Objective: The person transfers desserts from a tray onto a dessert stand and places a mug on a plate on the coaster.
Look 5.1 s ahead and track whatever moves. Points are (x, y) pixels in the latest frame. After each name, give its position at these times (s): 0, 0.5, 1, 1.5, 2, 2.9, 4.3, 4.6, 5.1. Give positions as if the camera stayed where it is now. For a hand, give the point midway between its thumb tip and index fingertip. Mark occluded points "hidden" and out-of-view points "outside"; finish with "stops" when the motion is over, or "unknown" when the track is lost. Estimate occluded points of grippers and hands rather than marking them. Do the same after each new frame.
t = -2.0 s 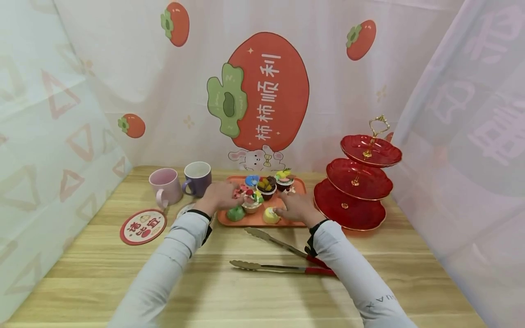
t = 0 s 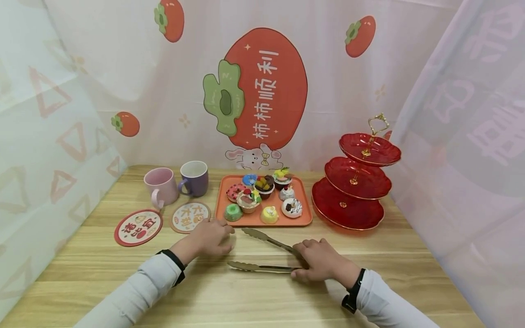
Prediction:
metal tongs with red handle: (283, 258) (283, 258) (282, 257) (282, 254) (289, 242) (291, 224) (273, 214) stops
left hand: (228, 240) (224, 245) (225, 244) (224, 238) (214, 224) (210, 220) stops
right hand: (290, 263) (294, 265) (295, 265) (295, 262) (303, 253) (304, 239) (287, 230) stops

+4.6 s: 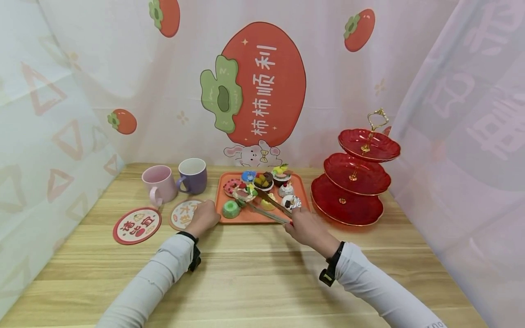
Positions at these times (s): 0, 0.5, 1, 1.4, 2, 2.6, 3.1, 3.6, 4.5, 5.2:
metal tongs with red handle: (271, 210) (270, 210) (269, 210) (269, 211) (283, 218) (306, 219) (318, 217) (331, 215) (346, 212) (347, 210)
cream cupcake with pink and green topping: (245, 194) (245, 194) (244, 194) (244, 194) (254, 198) (276, 193) (290, 188) (306, 186) (325, 187) (328, 188)
right hand: (286, 225) (286, 225) (285, 228) (285, 229) (299, 236) (321, 241) (334, 238) (345, 237) (359, 234) (361, 232)

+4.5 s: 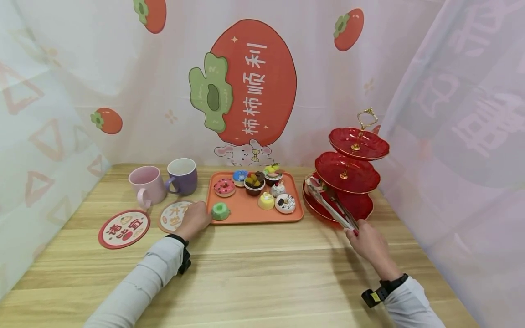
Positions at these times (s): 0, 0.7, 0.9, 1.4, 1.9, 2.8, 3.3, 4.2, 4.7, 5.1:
metal tongs with red handle: (337, 210) (338, 209) (338, 209) (338, 210) (340, 212) (342, 217) (341, 220) (309, 211) (295, 207) (279, 204)
right hand: (349, 232) (352, 230) (352, 230) (352, 231) (353, 234) (356, 240) (356, 245) (323, 233) (310, 229) (296, 224)

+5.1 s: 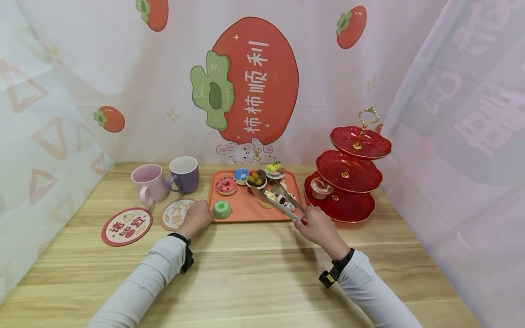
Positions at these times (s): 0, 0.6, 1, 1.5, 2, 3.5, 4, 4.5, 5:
metal tongs with red handle: (281, 202) (274, 198) (273, 198) (273, 198) (273, 199) (316, 212) (334, 217) (349, 222) (363, 224)
chocolate cupcake with orange fruit topping: (256, 180) (256, 180) (256, 180) (256, 180) (255, 180) (293, 186) (311, 189) (326, 195) (340, 196)
right hand: (297, 222) (287, 217) (286, 214) (286, 215) (286, 216) (329, 232) (346, 238) (362, 246) (375, 248)

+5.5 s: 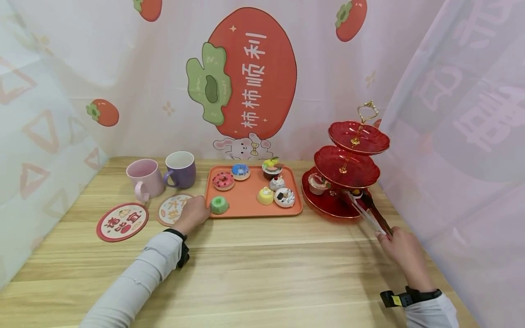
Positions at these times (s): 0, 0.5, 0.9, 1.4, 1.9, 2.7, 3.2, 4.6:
metal tongs with red handle: (371, 216) (367, 207) (365, 207) (364, 207) (369, 212) (360, 222) (339, 216) (293, 189)
right hand: (382, 239) (377, 230) (373, 230) (374, 230) (378, 237) (372, 250) (352, 242) (305, 208)

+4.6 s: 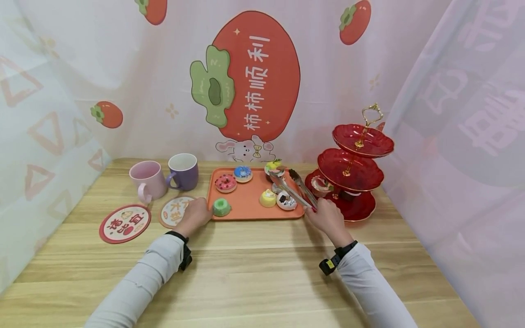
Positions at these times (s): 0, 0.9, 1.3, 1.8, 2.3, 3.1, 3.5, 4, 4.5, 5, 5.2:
metal tongs with red handle: (296, 191) (287, 186) (288, 187) (288, 185) (289, 185) (297, 193) (307, 202) (321, 212) (334, 220) (345, 222) (349, 224)
chocolate cupcake with yellow topping: (274, 169) (275, 170) (275, 169) (275, 170) (275, 168) (279, 171) (285, 178) (299, 185) (311, 190) (322, 192) (326, 193)
right hand: (308, 210) (296, 203) (296, 204) (297, 204) (299, 203) (309, 213) (320, 223) (333, 232) (347, 243) (357, 247) (361, 248)

